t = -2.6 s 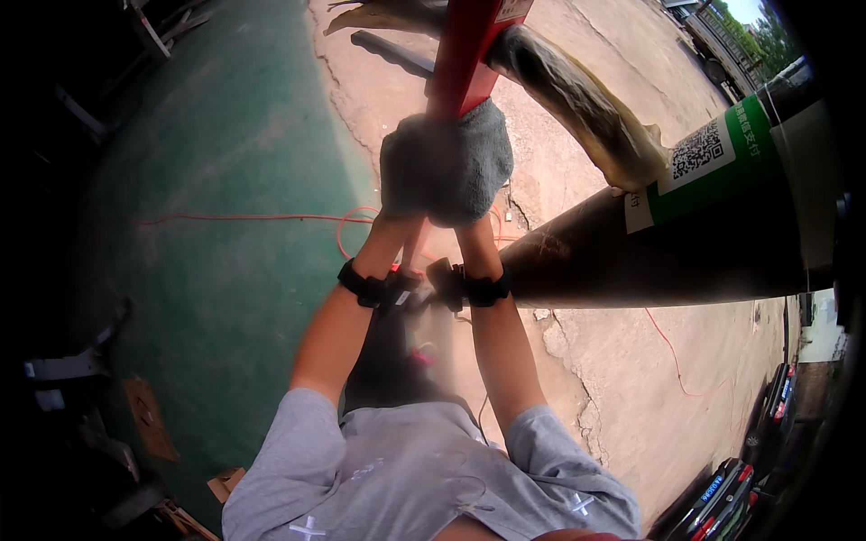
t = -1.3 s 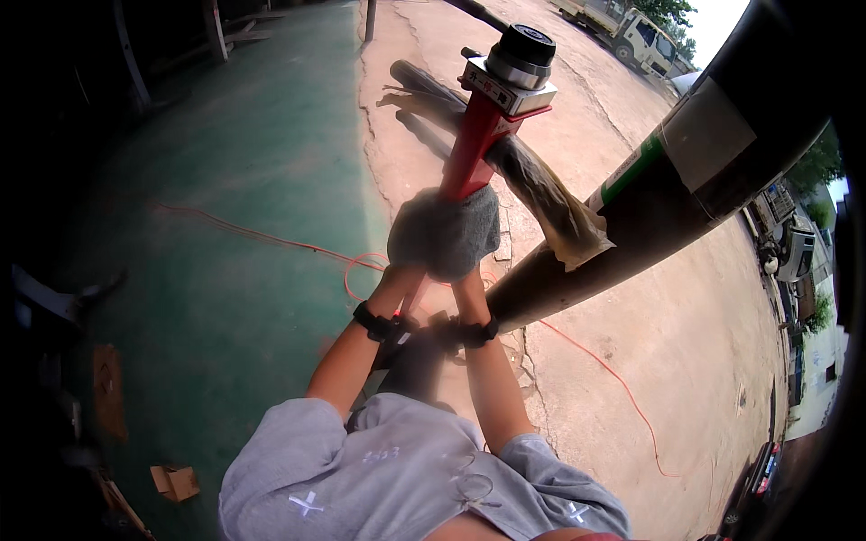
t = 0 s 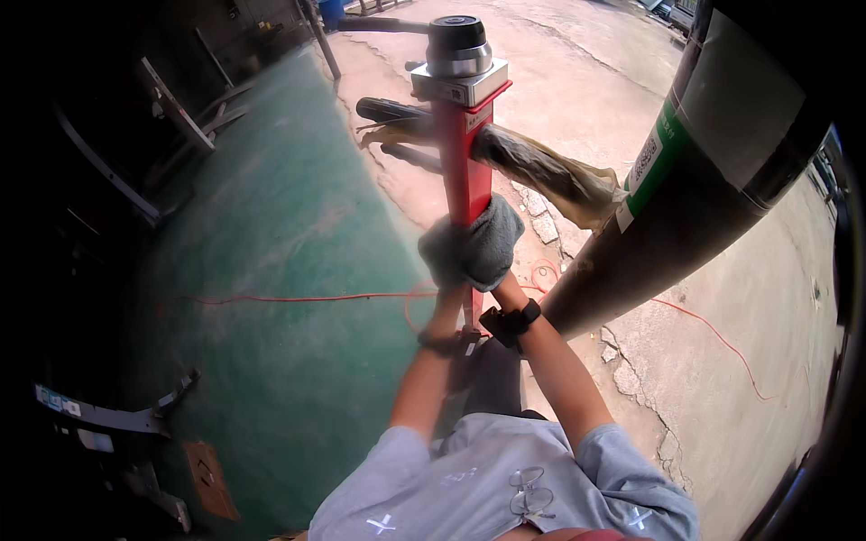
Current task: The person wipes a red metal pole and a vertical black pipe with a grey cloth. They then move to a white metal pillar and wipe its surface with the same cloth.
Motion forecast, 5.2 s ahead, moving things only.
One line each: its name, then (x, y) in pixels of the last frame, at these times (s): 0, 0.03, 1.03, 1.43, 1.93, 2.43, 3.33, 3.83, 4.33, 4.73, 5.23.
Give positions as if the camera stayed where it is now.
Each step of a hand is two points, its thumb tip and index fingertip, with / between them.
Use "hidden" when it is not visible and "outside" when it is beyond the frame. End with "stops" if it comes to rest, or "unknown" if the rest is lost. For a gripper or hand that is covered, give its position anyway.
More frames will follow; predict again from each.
grey cloth: (476, 245) (481, 240) (498, 222) (498, 251) (487, 248) (490, 164) (517, 156) (513, 177) (519, 174) (524, 190) (522, 218)
left hand: (479, 228)/(469, 222) (480, 224)/(471, 219) (493, 207)/(493, 208) (501, 233)/(488, 228) (459, 250)/(440, 242) (440, 146)/(420, 148) (507, 176)/(504, 160) (512, 196)/(505, 186) (503, 179)/(509, 169) (503, 188)/(512, 178) (499, 212)/(507, 206)
right hand: (455, 231)/(464, 205) (458, 226)/(468, 199) (475, 212)/(491, 195) (477, 238)/(491, 238) (521, 225)/(520, 214) (495, 135)/(496, 132) (488, 160)/(506, 139) (491, 176)/(509, 150) (490, 182)/(501, 162) (483, 201)/(488, 188) (484, 230)/(488, 222)

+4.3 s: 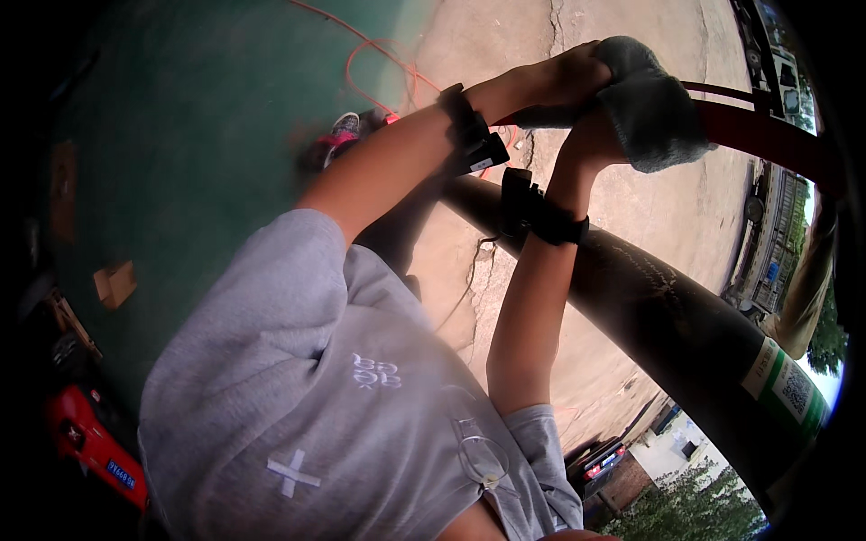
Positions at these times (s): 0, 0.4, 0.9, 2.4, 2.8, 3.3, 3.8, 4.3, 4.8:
grey cloth: (647, 111) (622, 118) (568, 114) (501, 151) (496, 162) (490, 168) (484, 172) (483, 172) (485, 158)
left hand: (619, 84)/(632, 85) (597, 80)/(613, 85) (544, 76)/(554, 79) (506, 120)/(503, 123) (502, 123)/(502, 125) (501, 120)/(497, 124) (501, 115)/(493, 129) (496, 123)/(492, 128) (489, 132)/(485, 133)
right hand: (622, 80)/(660, 90) (587, 78)/(608, 78) (539, 91)/(552, 90) (471, 149)/(493, 134) (474, 168)/(495, 155) (462, 186)/(476, 179) (459, 195)/(470, 190) (458, 199)/(470, 190) (477, 150)/(497, 147)

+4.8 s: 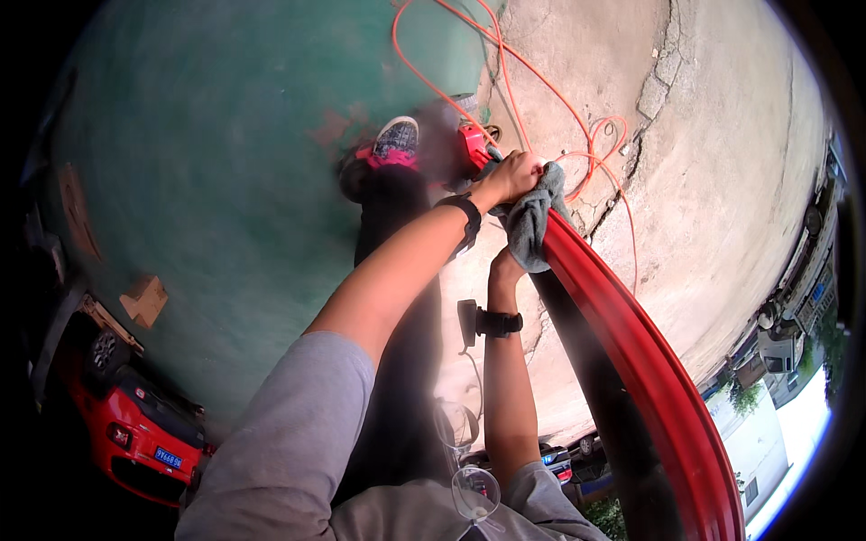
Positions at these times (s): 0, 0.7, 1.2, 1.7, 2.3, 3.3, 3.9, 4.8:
grey cloth: (533, 216) (589, 245) (698, 327) (739, 497) hidden hidden hidden hidden
left hand: (543, 173)/(538, 170) (582, 178)/(581, 180) (699, 254)/(686, 244) (797, 423)/(798, 409) unknown
right hand: (521, 215)/(550, 205) (588, 262)/(624, 253) (700, 379)/(731, 354) unknown

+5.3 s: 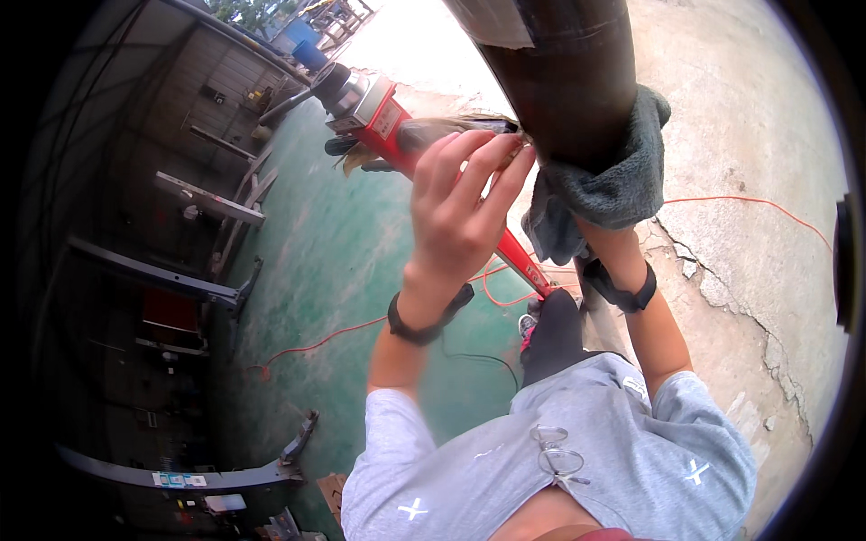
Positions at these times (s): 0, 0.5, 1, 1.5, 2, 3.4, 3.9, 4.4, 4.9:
grey cloth: (606, 187) (607, 189) (607, 183) (616, 172) (620, 175) (608, 208) (598, 220) (575, 75) (572, 137)
yellowish plastic handle sleeve: (460, 130) (455, 126) (487, 133) (471, 150) (454, 167) (478, 190) stops
left hand: (500, 173)/(523, 155) (518, 174)/(520, 166) (511, 129)/(506, 103) (501, 159)/(495, 146) (451, 175)/(439, 164) (572, 250)/(575, 223) (567, 236)/(537, 205) (572, 46)/outside (629, 166)/(545, 112)
right hand: (559, 187)/(569, 155) (559, 181)/(578, 142) (569, 169)/(589, 135) (584, 156)/(603, 128) (596, 160)/(609, 140) (582, 193)/(630, 147) (673, 206)/(673, 188) outside (649, 97)/(604, 79)

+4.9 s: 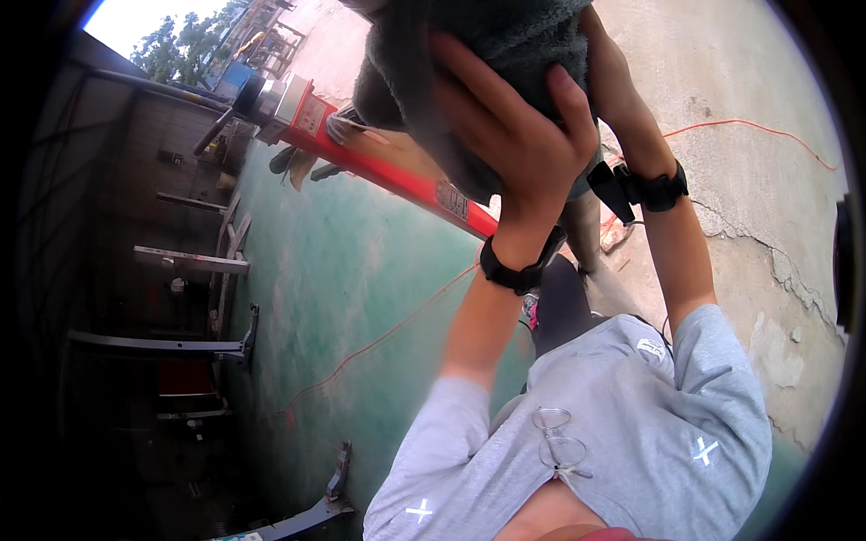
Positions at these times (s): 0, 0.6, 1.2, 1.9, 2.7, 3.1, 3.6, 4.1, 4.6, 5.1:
grey cloth: (490, 68) (540, 161) (513, 130) (575, 205) (607, 141) (595, 153) (608, 122) (614, 152) (619, 195) (618, 212)
left hand: (563, 73)/(434, 40) (533, 168)/(485, 137) (460, 96)/(461, 68) (532, 204)/(517, 171) (590, 175)/(569, 157) (586, 198)/(567, 178) (554, 120)/(535, 93) (548, 128)/(566, 102) (560, 167)/(587, 156) (594, 209)/(579, 192)
right hand: (566, 3)/(513, 5) (578, 149)/(568, 124) (528, 118)/(556, 46) (595, 182)/(584, 163) (645, 93)/(638, 72) (624, 103)/(633, 80) (652, 33)/(656, 4) (651, 117)/(661, 68) (637, 173)/(666, 148) (630, 189)/(641, 167)

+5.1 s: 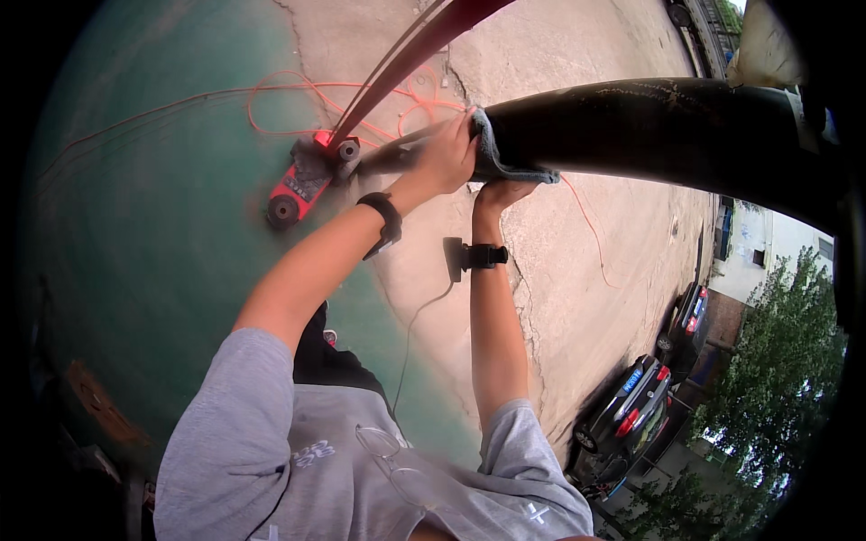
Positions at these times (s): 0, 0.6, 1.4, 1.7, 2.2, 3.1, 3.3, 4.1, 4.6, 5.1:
grey cloth: (498, 160) (548, 119) (481, 139) (467, 143) (430, 177) (212, 162) (216, 190) (81, 206) (82, 186) hidden
left hand: (484, 137)/(480, 111) (649, 151)/(639, 78) unknown

